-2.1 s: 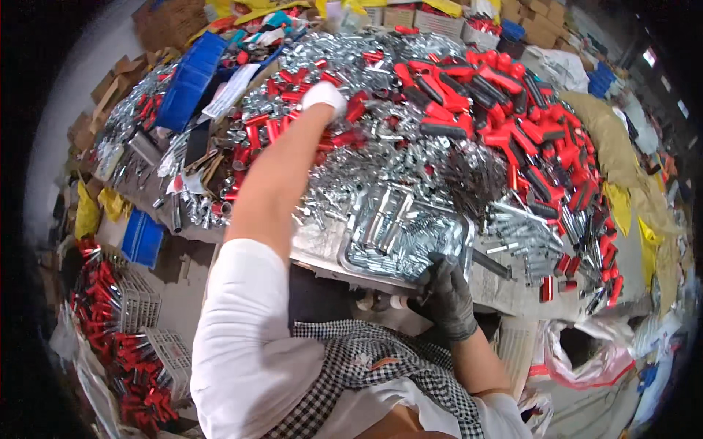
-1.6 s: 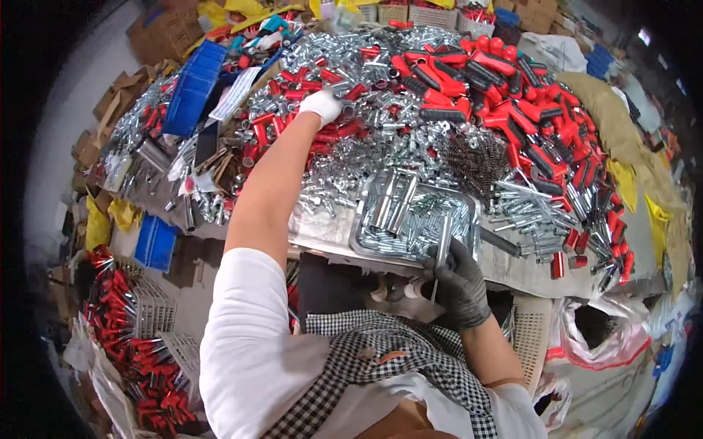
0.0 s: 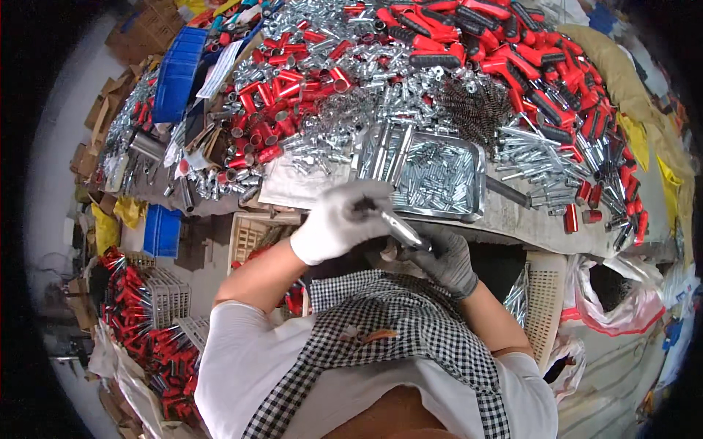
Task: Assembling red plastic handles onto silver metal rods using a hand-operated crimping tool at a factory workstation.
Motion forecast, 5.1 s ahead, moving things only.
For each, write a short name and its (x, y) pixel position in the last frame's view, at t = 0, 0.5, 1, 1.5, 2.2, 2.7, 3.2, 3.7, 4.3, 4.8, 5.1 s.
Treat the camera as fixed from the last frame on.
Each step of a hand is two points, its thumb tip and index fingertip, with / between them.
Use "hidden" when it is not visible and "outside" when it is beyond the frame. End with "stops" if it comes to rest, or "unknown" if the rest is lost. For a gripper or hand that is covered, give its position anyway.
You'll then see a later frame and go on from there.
silver rod with cylindrical body: (422, 241) (465, 242) (502, 243) (454, 251) (479, 240) (466, 243) (446, 265) hidden hidden hidden hidden
short silver inner tube: (400, 227) (452, 211) (483, 218) (440, 246) (462, 226) (439, 226) hidden hidden hidden hidden hidden
small stepped silver fitting: hidden hidden hidden (417, 238) (443, 211) (420, 216) hidden hidden hidden hidden hidden
long chrome slotted tube: (380, 151) (380, 151) (380, 151) (380, 151) (381, 158) (390, 199) (415, 255) (419, 235) (419, 247) (416, 241) (415, 259)
long chrome slotted tube: (401, 155) (401, 155) (401, 155) (401, 155) (401, 155) (401, 155) (401, 155) (401, 155) (410, 167) stops
left hand: (384, 228)/(389, 206) (435, 190)/(429, 188) (438, 129)/(442, 116) (426, 255)/(433, 235) (396, 136)/(380, 114) (375, 183)/(371, 176) (381, 244)/(396, 242) (387, 158)/(389, 142) (384, 156)/(401, 149) (393, 201)/(402, 198) (403, 224)/(407, 230)
right hand: (411, 255)/(415, 224) (458, 256)/(461, 226) (492, 253)/(498, 230) (438, 264)/(448, 225) (463, 248)/(471, 230) (452, 253)/(459, 233) (421, 280)/(434, 238) (419, 256)/(424, 239) (419, 268)/(427, 247) (420, 265)/(423, 244) (409, 273)/(414, 246)

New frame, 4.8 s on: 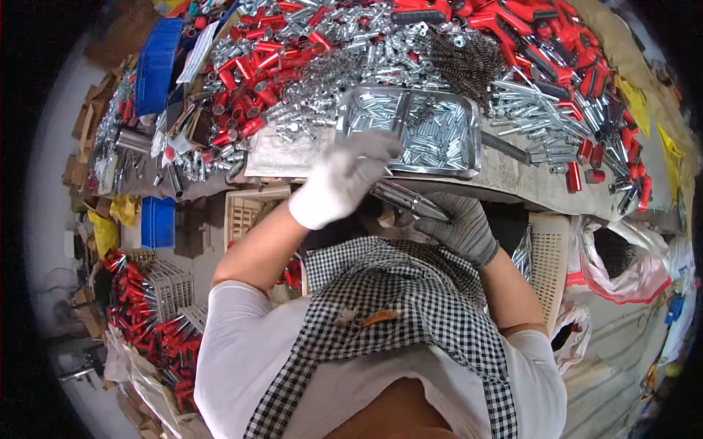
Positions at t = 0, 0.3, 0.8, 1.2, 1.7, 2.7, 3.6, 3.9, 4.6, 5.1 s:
long chrome slotted tube: (409, 201) (409, 219) (409, 219) (394, 228) (391, 212) (378, 202) (389, 198) (397, 206) (357, 214) (348, 203)
red metal sleeve: hidden hidden hidden hidden hidden hidden (352, 156) (376, 170) (351, 159) (371, 185)
left hand: (381, 158)/(390, 155) (393, 183)/(398, 190) (384, 227)/(386, 219) (389, 239)/(390, 210) (374, 219)/(396, 189) (273, 91)/(265, 75) (337, 149)/(348, 130) (369, 162)/(381, 139) (351, 182)/(375, 186) (378, 213)/(374, 202)
right hand: (416, 227)/(418, 205) (403, 236)/(408, 207) (408, 232)/(410, 206) (414, 243)/(407, 210) (411, 232)/(402, 201) (406, 240)/(404, 211) (415, 236)/(395, 217) (404, 231)/(388, 214) (420, 206)/(412, 182) (452, 108)/(446, 92)

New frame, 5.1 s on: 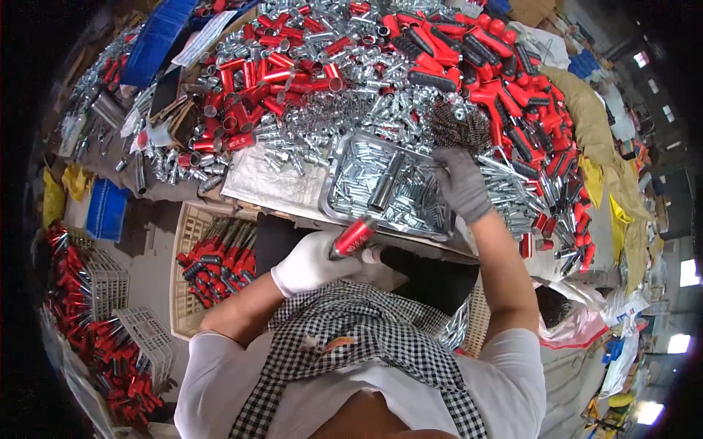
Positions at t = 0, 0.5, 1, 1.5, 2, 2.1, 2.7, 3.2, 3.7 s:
long chrome slotted tube: (335, 252) (346, 243) (332, 238) (334, 245) (324, 240) (320, 235) (342, 285) (348, 290) (318, 232)
red metal sleeve: (355, 236) (368, 233) (351, 228) (353, 234) (344, 232) (343, 228) (371, 285) (377, 292) (379, 251)
dark coil spring: hidden (402, 222) (372, 218) (375, 224) (367, 223) (365, 221) hidden hidden hidden
red and black pistol-grip handle: (436, 80) (436, 80) (452, 70) (465, 63) (473, 81) (487, 122) (436, 278) (435, 288) (428, 269)
left hand: (359, 264)/(354, 252) (363, 249)/(366, 228) (351, 243)/(348, 228) (354, 251)/(351, 232) (339, 247)/(343, 223) (332, 242)/(338, 218) (347, 304)/(346, 291) (345, 315)/(347, 303) (349, 246)/(353, 234)
right hand: (436, 173)/(434, 158) (400, 240)/(395, 200) (395, 76)/(425, 65) (428, 64)/(468, 60) (472, 74)/(466, 69) (494, 113)/(475, 101) (433, 296)/(416, 280) (421, 304)/(405, 287) (411, 283)/(402, 247)

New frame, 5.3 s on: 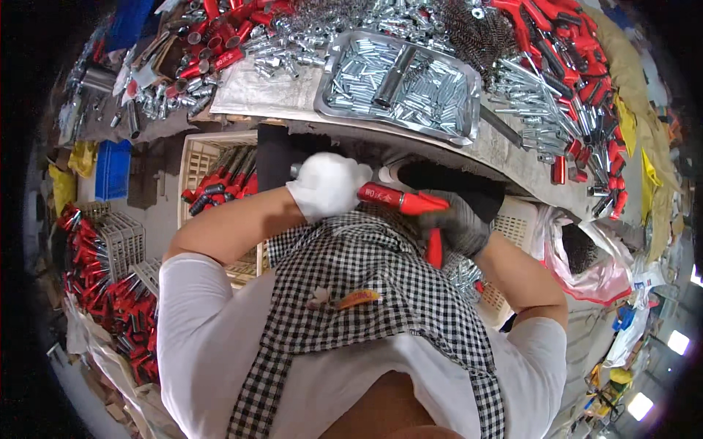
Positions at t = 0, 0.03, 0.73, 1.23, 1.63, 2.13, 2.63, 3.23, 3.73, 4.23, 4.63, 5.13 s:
long chrome slotted tube: (324, 180) (323, 172) (354, 174) (350, 176) (347, 177) (333, 166) (331, 166) (312, 138) (289, 106) (223, 100) (302, 158) (323, 164)
red metal sleeve: (380, 195) (381, 190) (409, 191) (401, 231) (402, 197) (391, 189) (391, 184) (374, 203) (350, 153) (270, 173) hidden hidden
red and black pistol-grip handle: (433, 216) (431, 214) (459, 215) (455, 235) (448, 222) (432, 213) (437, 205) (418, 214) (393, 195) (299, 204) (271, 216) (278, 222)
left hand: (354, 195)/(352, 188) (353, 189)/(352, 182) (385, 190)/(382, 182) (383, 238)/(377, 233) (379, 191)/(375, 182) (361, 188)/(359, 181) (368, 188)/(359, 175) (351, 208)/(349, 198) (271, 111)/(265, 89) (243, 94)/(238, 123) (306, 187)/(315, 181) (345, 175)/(367, 133)
right hand: (413, 228)/(399, 201) (418, 219)/(401, 201) (445, 222)/(435, 194) (441, 249)/(431, 233) (434, 231)/(426, 214) (429, 223)/(418, 199) (424, 214)/(416, 189) (405, 225)/(398, 197) (376, 193)/(375, 162) (313, 210)/(296, 169) (294, 90)/(300, 85) (346, 147)/(335, 136)

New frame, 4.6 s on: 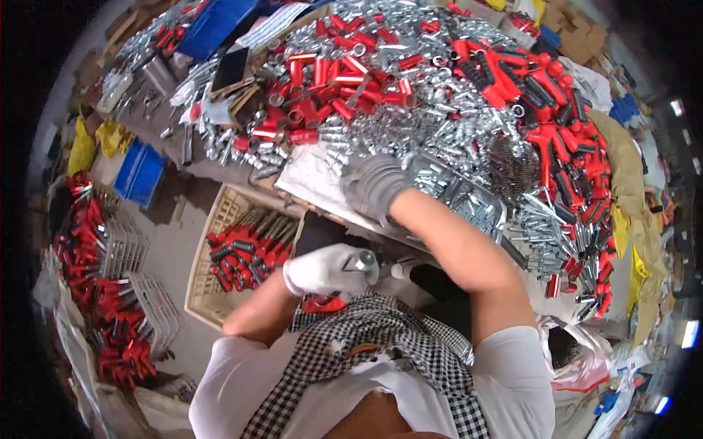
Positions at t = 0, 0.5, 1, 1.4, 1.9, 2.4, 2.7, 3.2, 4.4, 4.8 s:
long chrome slotted tube: (359, 262) (380, 275) (405, 277) (422, 270) (424, 276) (428, 279) (409, 292) (396, 289) stops
red and black pistol-grip handle: (323, 304) (335, 313) (353, 311) (383, 303) (391, 310) (370, 309) hidden hidden hidden hidden
small silver nozzle: hidden (395, 269) (420, 276) (432, 271) (436, 273) (449, 275) (428, 294) hidden hidden hidden
silver cylindrical cap with narrow tip: hidden hidden hidden hidden hidden (536, 262) (445, 295) (426, 287) stops
left hand: (359, 288)/(366, 284) (398, 287)/(419, 256) (417, 296)/(437, 276) (425, 284)/(431, 276) (434, 288)/(438, 275) (443, 293)/(442, 279) (423, 310)/(428, 292) (408, 309)/(405, 293) (404, 308)/(410, 285) (410, 307)/(408, 287)
right hand: (353, 192)/(356, 186) (405, 268)/(395, 255) (423, 286)/(417, 265) (545, 256)/(551, 242) (576, 250)/(588, 250) (528, 271)/(533, 249) (438, 305)/(430, 279) (432, 298)/(436, 251) (431, 303)/(432, 279) (430, 300)/(432, 261)

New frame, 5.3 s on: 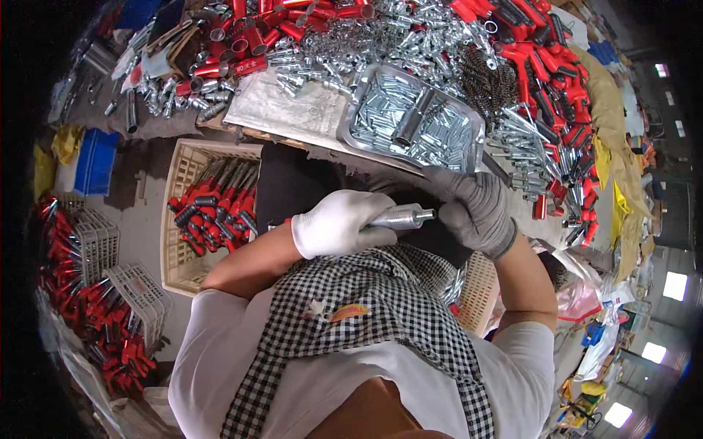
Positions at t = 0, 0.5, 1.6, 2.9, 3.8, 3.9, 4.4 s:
silver cylindrical cap with narrow tip: (410, 216) (406, 221) (399, 248) hidden hidden hidden hidden
left hand: (388, 240)/(386, 219) (386, 243)/(385, 221) (388, 261)/(413, 229) (387, 208)/(399, 213) (371, 224)/(364, 223) stops
right hand: (422, 228)/(420, 172) (415, 242)/(404, 196) (369, 276)/(365, 259) (397, 225)/(394, 226) (384, 138)/(384, 134) (383, 142)/(384, 138) (384, 158)/(381, 156)

